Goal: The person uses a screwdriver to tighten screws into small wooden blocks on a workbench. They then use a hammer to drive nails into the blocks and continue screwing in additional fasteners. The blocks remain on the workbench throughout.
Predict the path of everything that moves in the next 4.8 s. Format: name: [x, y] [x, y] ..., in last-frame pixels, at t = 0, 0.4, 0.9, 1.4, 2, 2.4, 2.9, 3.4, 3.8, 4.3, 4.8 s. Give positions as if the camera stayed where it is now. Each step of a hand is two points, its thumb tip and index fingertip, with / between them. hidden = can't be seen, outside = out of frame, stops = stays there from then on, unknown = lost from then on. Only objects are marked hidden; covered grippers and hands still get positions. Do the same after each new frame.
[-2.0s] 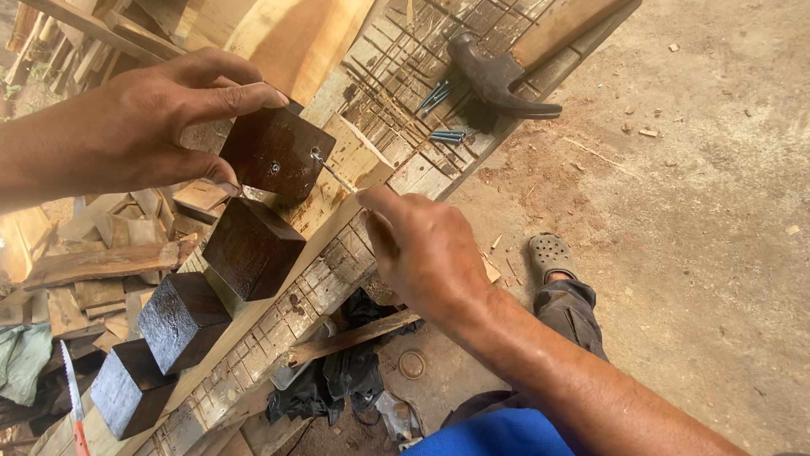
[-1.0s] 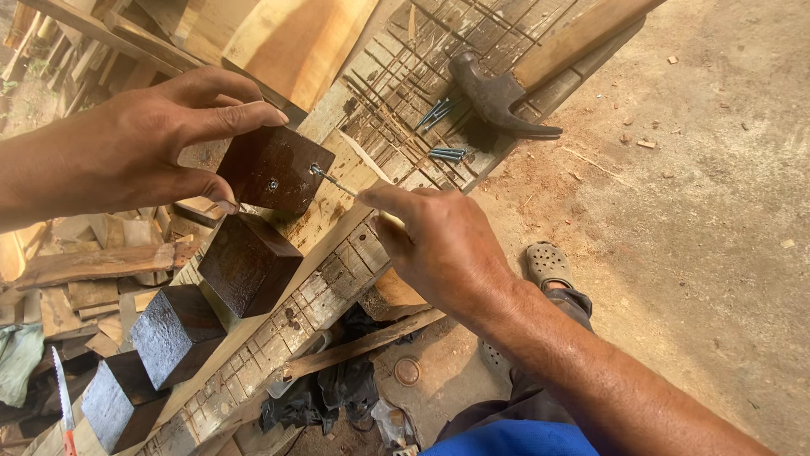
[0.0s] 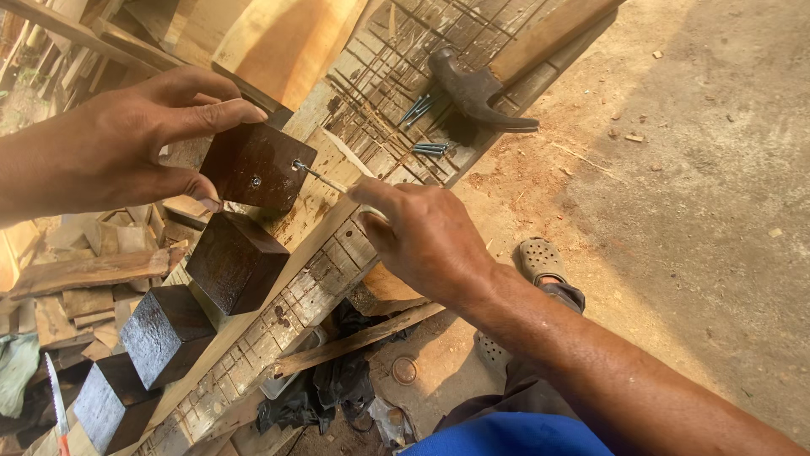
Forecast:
dark wooden block with two screws: [258, 166] [258, 165] [260, 166] [257, 162] [263, 161] [267, 181] [255, 201] [244, 190] [244, 188] [257, 179] [229, 170]
screwdriver with pale green handle: [354, 198] [356, 195] [363, 197] [355, 203] [387, 199] [374, 152] [316, 149] [294, 136] [291, 133] [294, 120] [309, 117]
left hand: [216, 203]/[260, 118] [214, 204]/[262, 120] [214, 208]/[262, 125] [207, 200]/[258, 113] [215, 206]/[241, 107] [200, 256]/[220, 116] [208, 275]/[202, 148] [209, 257]/[190, 142] [209, 252]/[200, 148] [228, 241]/[211, 137] [187, 232]/[179, 132]
right hand: [362, 218]/[350, 203] [355, 221]/[348, 181] [375, 216]/[360, 192] [351, 216]/[350, 189] [389, 221]/[395, 204] [341, 200]/[364, 145] [298, 201]/[316, 171] [273, 184]/[297, 154] [276, 179]/[297, 164] [296, 157]/[323, 165] [325, 152]/[340, 129]

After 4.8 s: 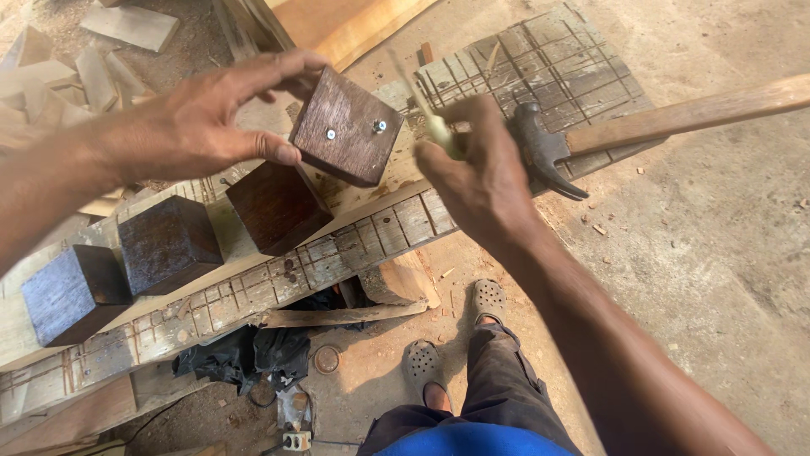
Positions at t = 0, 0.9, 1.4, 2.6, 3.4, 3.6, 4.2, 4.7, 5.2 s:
dark wooden block with two screws: [347, 128] [339, 143] [339, 142] [350, 146] [348, 144] [348, 144] [348, 142] stops
screwdriver with pale green handle: [429, 114] [440, 209] [435, 207] [426, 205] [421, 203] [418, 194] [423, 195] stops
left hand: [288, 167]/[316, 75] [291, 166]/[356, 96] [289, 166]/[355, 97] [300, 166]/[378, 102] [293, 167]/[372, 101] [294, 167]/[373, 101] [296, 160]/[368, 98] [292, 165]/[366, 102] [292, 163]/[362, 102]
right hand: [429, 148]/[448, 135] [444, 232]/[449, 214] [440, 231]/[443, 214] [431, 219]/[438, 217] [426, 216]/[422, 210] [426, 223]/[418, 200] [432, 206]/[427, 207] [430, 202]/[425, 212] [441, 194]/[427, 198]

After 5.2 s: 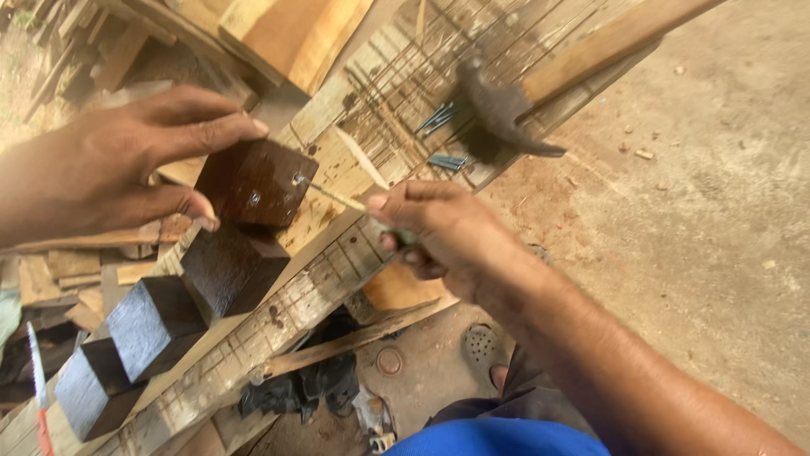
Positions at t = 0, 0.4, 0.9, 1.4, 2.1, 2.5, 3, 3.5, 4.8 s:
screwdriver with pale green handle: [362, 208] [360, 209] [357, 207] [355, 207] [349, 207] [345, 206] [343, 203] [344, 204] [342, 197]
right hand: [376, 207]/[366, 214] [369, 209]/[372, 216] [370, 215]/[361, 212] [371, 215]/[372, 221] [355, 228]/[344, 210] [378, 253]/[373, 238] [369, 230]/[345, 201] [349, 225]/[349, 213] [353, 217]/[340, 200]

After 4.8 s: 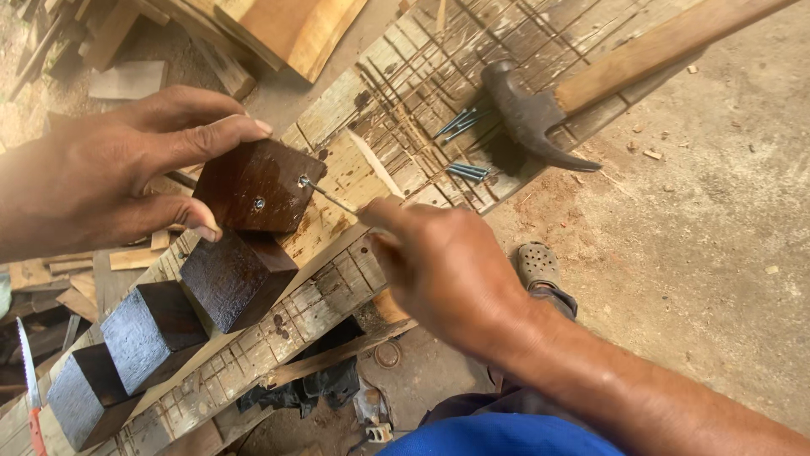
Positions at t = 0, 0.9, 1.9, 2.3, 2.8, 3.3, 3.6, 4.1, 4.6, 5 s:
dark wooden block with two screws: [261, 186] [260, 186] [255, 184] [255, 182] [253, 180] [225, 135] [147, 144] [123, 145] [87, 255] [183, 213]
screwdriver with pale green handle: [362, 217] [353, 213] [364, 210] [357, 207] [359, 215] [476, 244] [500, 291] [511, 308] outside outside
left hand: [206, 232]/[260, 131] [215, 231]/[268, 126] [208, 235]/[257, 124] [205, 235]/[260, 124] [211, 232]/[253, 123] [173, 201]/[196, 73] [18, 140]/[137, 91] outside/[159, 113] outside/[182, 179] [29, 215]/[158, 171]
right hand: [373, 239]/[360, 219] [372, 235]/[349, 201] [376, 217]/[358, 202] [362, 221]/[345, 205] [380, 239]/[359, 205] [480, 272]/[488, 251] [493, 320]/[509, 306] [511, 337]/[507, 297] outside/[245, 284] outside/[190, 417]

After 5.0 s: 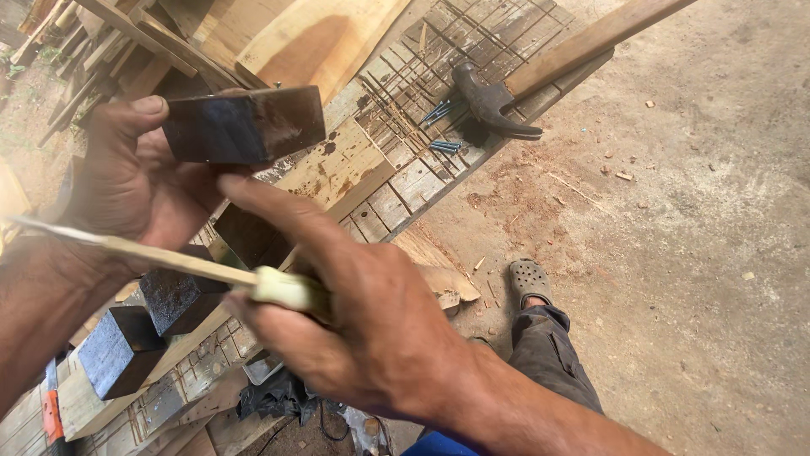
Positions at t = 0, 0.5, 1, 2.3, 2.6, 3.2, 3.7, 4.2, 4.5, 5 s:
dark wooden block with two screws: [244, 125] [298, 143] [310, 142] [311, 138] [312, 136] [308, 140] [311, 137] [307, 142] stops
screwdriver with pale green handle: [215, 271] [444, 220] [409, 178] [395, 153] [392, 155] [400, 141] [394, 151] [395, 151] [398, 149] [391, 148]
left hand: [168, 97]/[228, 104] [275, 188]/[291, 97] [273, 185]/[305, 96] [279, 182]/[310, 92] [282, 180]/[316, 90] [278, 180]/[307, 93] [281, 177]/[314, 86] [277, 183]/[306, 100] [271, 181]/[304, 100] [279, 181]/[261, 55]
right hand: [257, 312]/[258, 200] [455, 245]/[461, 229] [416, 197]/[422, 188] [405, 164]/[419, 166] [405, 159]/[420, 182] [401, 149]/[412, 155] [411, 165]/[424, 159] [409, 169]/[425, 161] [405, 156]/[417, 173] [405, 160]/[407, 157]

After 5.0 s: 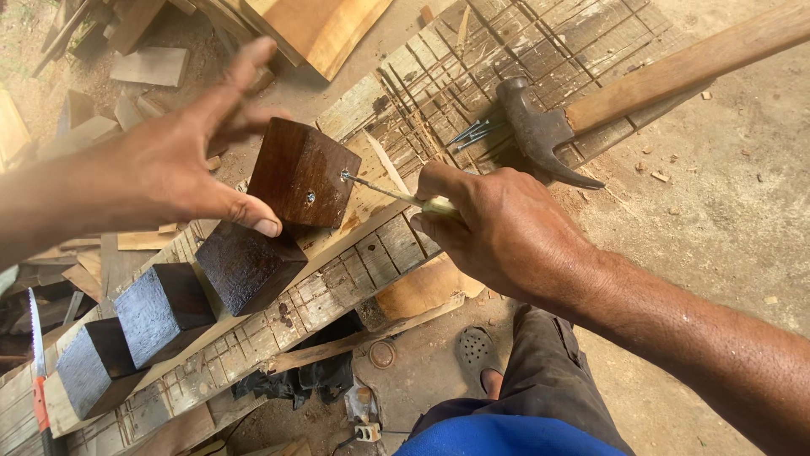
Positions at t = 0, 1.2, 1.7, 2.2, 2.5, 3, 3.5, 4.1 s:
screwdriver with pale green handle: [413, 200] [422, 193] [412, 189] [409, 188] [404, 187] [406, 190] [415, 179] [411, 188]
left hand: [271, 225]/[252, 54] [270, 232]/[320, 116] [270, 230]/[312, 118] [267, 229]/[310, 121] [267, 226]/[306, 121] [263, 232]/[310, 121] [269, 230]/[306, 120] [265, 228]/[304, 116]
right hand: [429, 219]/[431, 212] [428, 207]/[445, 207] [429, 207]/[442, 198] [422, 212]/[437, 202] [423, 183]/[441, 198] [428, 206]/[447, 207] [418, 198]/[436, 194] [414, 202]/[436, 202]

